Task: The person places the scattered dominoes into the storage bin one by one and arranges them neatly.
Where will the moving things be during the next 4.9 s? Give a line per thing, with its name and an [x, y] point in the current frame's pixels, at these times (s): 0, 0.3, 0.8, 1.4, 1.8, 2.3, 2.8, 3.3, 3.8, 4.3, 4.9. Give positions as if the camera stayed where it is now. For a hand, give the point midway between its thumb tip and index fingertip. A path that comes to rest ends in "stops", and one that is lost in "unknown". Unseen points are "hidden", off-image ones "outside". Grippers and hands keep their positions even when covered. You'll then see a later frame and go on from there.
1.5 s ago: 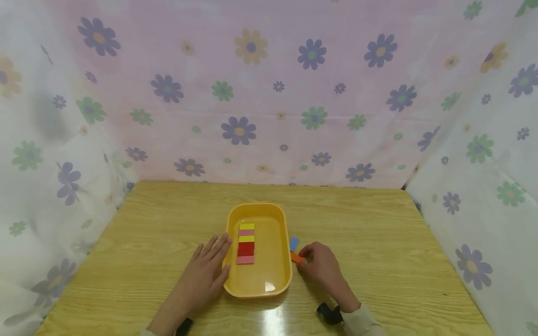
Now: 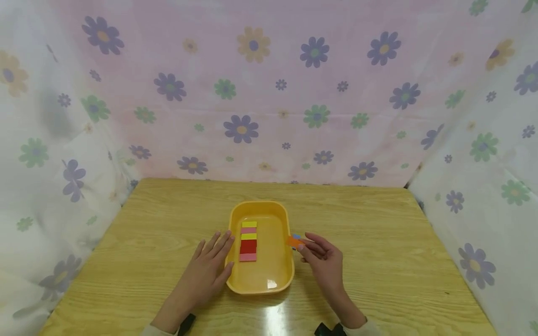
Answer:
orange domino: [295, 243] [270, 246] [249, 255] [247, 267] stops
right hand: [296, 240] [273, 241] [247, 248] [246, 258] [252, 252] [254, 249] [252, 252] [254, 242] [279, 225] [290, 232] [286, 245]

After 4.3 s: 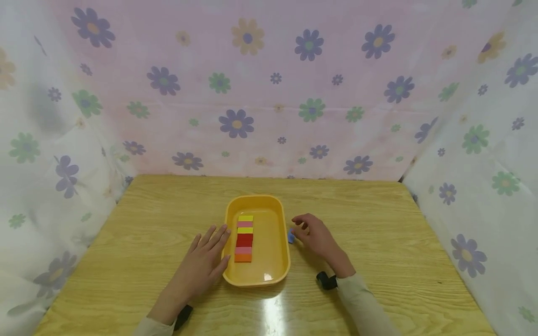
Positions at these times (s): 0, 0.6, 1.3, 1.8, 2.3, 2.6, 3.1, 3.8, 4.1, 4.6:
blue domino: [292, 237] [293, 238] [300, 240] [300, 240] [308, 232] [310, 235] [306, 237] [269, 241] [259, 243] [245, 251]
right hand: [287, 226] [282, 239] [296, 242] [296, 243] [303, 234] [306, 236] [304, 233] [272, 237] [259, 238] [245, 243]

